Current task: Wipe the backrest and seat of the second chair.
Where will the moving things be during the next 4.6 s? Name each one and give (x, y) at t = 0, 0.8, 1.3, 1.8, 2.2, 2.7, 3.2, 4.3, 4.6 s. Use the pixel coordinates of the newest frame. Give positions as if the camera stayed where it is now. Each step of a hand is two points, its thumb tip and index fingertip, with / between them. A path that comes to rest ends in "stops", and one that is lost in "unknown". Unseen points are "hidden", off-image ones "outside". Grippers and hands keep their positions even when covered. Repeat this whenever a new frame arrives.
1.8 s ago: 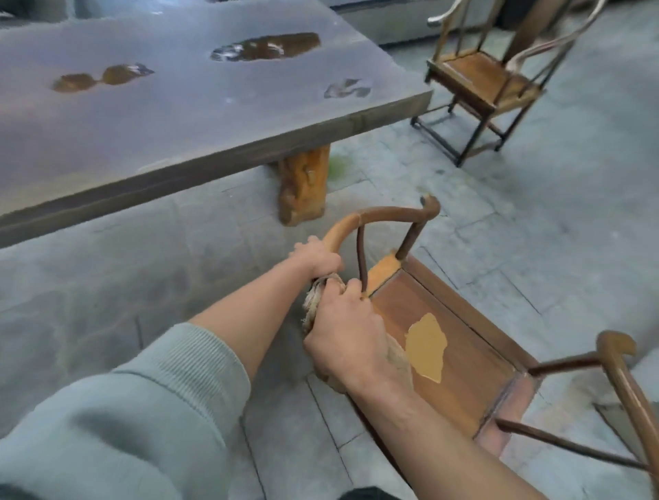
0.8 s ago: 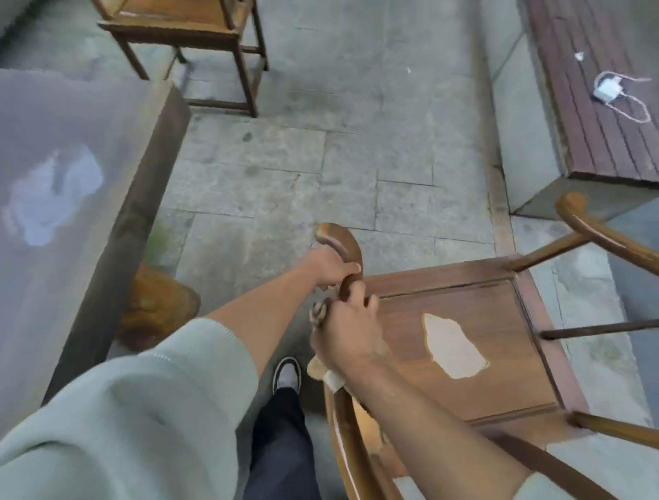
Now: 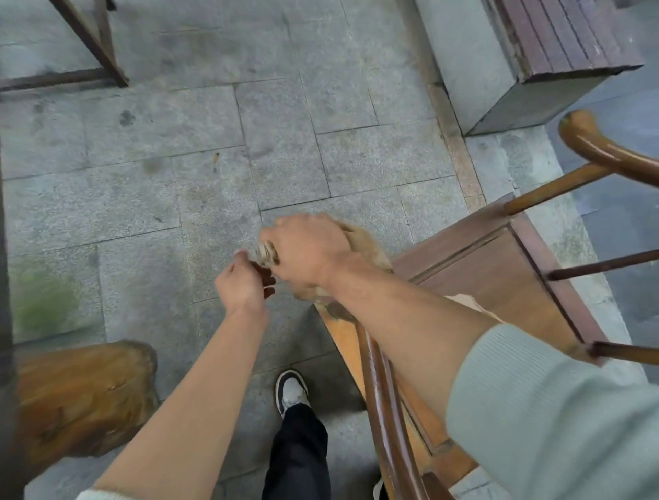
beige cleaning cloth: (345, 247) (562, 370) (566, 355) (526, 344) (469, 305) (428, 265) (487, 350) (416, 290) (474, 258)
left hand: (243, 255)/(260, 265) (499, 328)/(477, 318) (431, 313)/(409, 293) (422, 272)/(400, 257) (377, 223)/(357, 218) (407, 229)/(403, 228) (431, 249)/(431, 237) (491, 256)/(500, 260) (515, 249)/(522, 256)
right hand: (265, 255)/(267, 251) (582, 337)/(573, 335) (567, 357)/(608, 361) (503, 354)/(545, 349) (451, 317)/(491, 311) (415, 284)/(453, 265) (470, 348)/(505, 365) (424, 279)/(400, 296) (458, 238)/(466, 265)

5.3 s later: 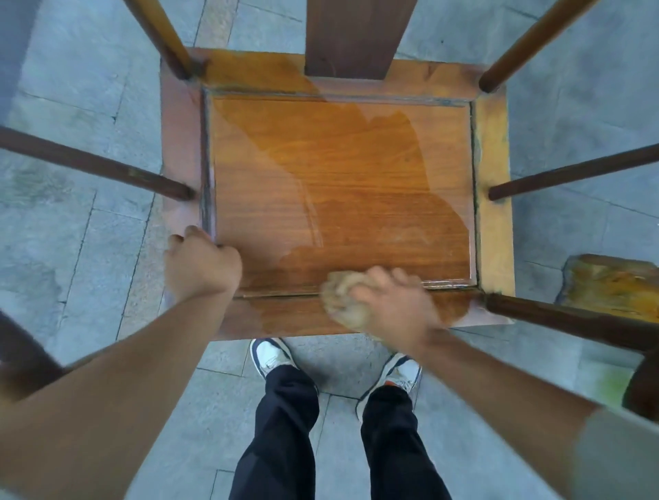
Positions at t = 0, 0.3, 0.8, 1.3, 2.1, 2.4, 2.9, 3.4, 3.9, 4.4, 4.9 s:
beige cleaning cloth: (348, 299) (326, 307) (409, 299) (398, 273) (440, 139) (387, 117) (391, 124) (310, 106) (210, 101) (162, 113) (237, 244)
left hand: (211, 252)/(204, 240) (218, 292)/(213, 276) (229, 297)/(213, 272) (328, 231)/(313, 205) (331, 171)/(311, 145) (290, 156)/(264, 131) (302, 119)/(286, 120) (267, 160)/(247, 142) (259, 188)/(235, 167) (252, 248)/(224, 220) (268, 293)/(231, 275)
right hand: (364, 310)/(351, 291) (336, 321)/(320, 288) (418, 317)/(404, 289) (412, 286)/(417, 267) (441, 141)/(461, 119) (392, 143)/(397, 101) (396, 144)/(395, 113) (317, 128)/(303, 91) (213, 133)/(189, 80) (173, 144)/(148, 107) (259, 262)/(221, 242)

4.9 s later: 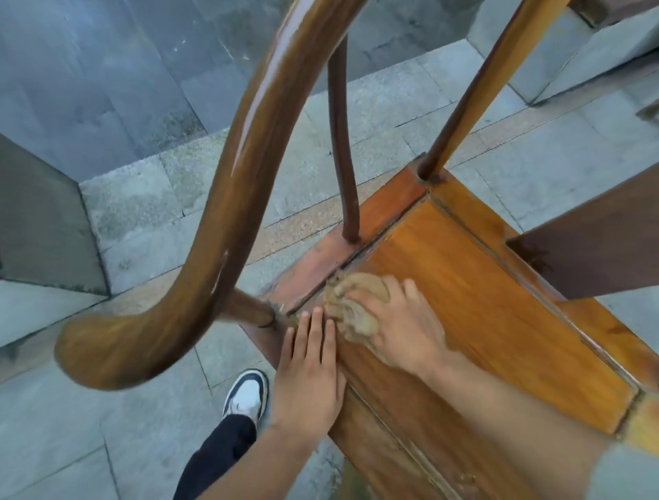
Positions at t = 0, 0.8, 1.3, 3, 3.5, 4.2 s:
beige cleaning cloth: (354, 305) (341, 301) (372, 435) outside outside outside
left hand: (337, 364)/(326, 320) (260, 343)/(250, 340) (298, 373)/(291, 379) outside (562, 490)/(569, 467) (584, 461)/(591, 432)
right hand: (354, 333)/(346, 292) (339, 331)/(341, 287) (378, 476)/(379, 424) outside outside outside

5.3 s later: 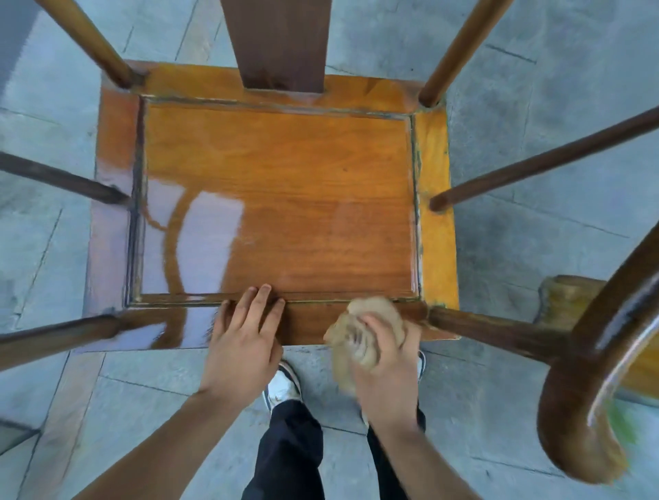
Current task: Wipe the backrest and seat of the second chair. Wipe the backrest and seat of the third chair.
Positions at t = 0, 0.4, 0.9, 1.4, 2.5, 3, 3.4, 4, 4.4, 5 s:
beige cleaning cloth: (360, 338) (291, 272) (240, 264) (298, 335) outside outside outside outside outside outside
left hand: (269, 340)/(274, 305) (209, 332)/(208, 306) (139, 366)/(138, 346) (173, 351)/(171, 393) outside outside outside outside outside outside
right hand: (349, 349)/(359, 315) (276, 285)/(289, 254) (225, 272)/(244, 247) (300, 339)/(292, 308) outside outside outside outside outside outside

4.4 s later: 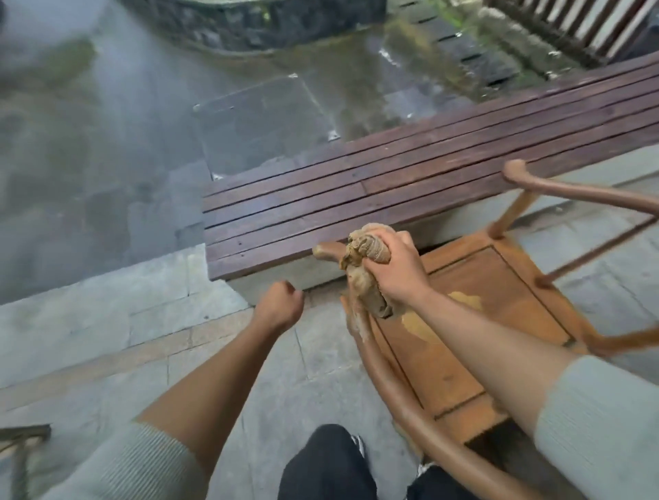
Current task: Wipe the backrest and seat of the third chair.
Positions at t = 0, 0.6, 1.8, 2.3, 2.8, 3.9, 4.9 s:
beige cleaning cloth: (366, 264) (318, 244) (650, 490) outside outside (501, 172) (439, 268)
left hand: (298, 294)/(296, 307) (293, 248)/(296, 258) (524, 463)/(490, 462) outside outside (585, 183)/(577, 199) (487, 270)/(504, 310)
right hand: (365, 264)/(365, 242) (301, 244)/(319, 230) outside/(653, 459) outside outside (495, 156)/(500, 157) (448, 264)/(436, 271)

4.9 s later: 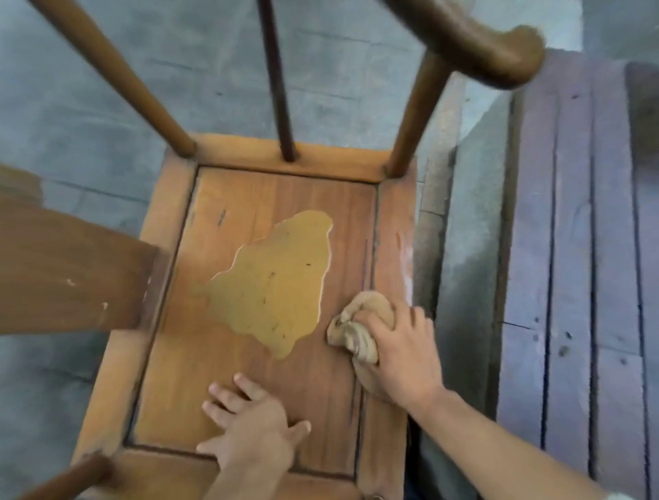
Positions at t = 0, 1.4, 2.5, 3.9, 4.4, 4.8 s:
beige cleaning cloth: (360, 332) (279, 266) (338, 215) (215, 145) (167, 194) (288, 194)
left hand: (305, 415)/(229, 378) (223, 336)/(231, 319) (232, 314)/(217, 286) (172, 286)/(168, 250) (184, 296)/(196, 286) (195, 354)/(192, 317)
right hand: (358, 357)/(358, 319) (274, 281)/(275, 240) (339, 224)/(334, 187) (210, 152)/(207, 129) (162, 216)/(139, 189) (280, 209)/(267, 181)

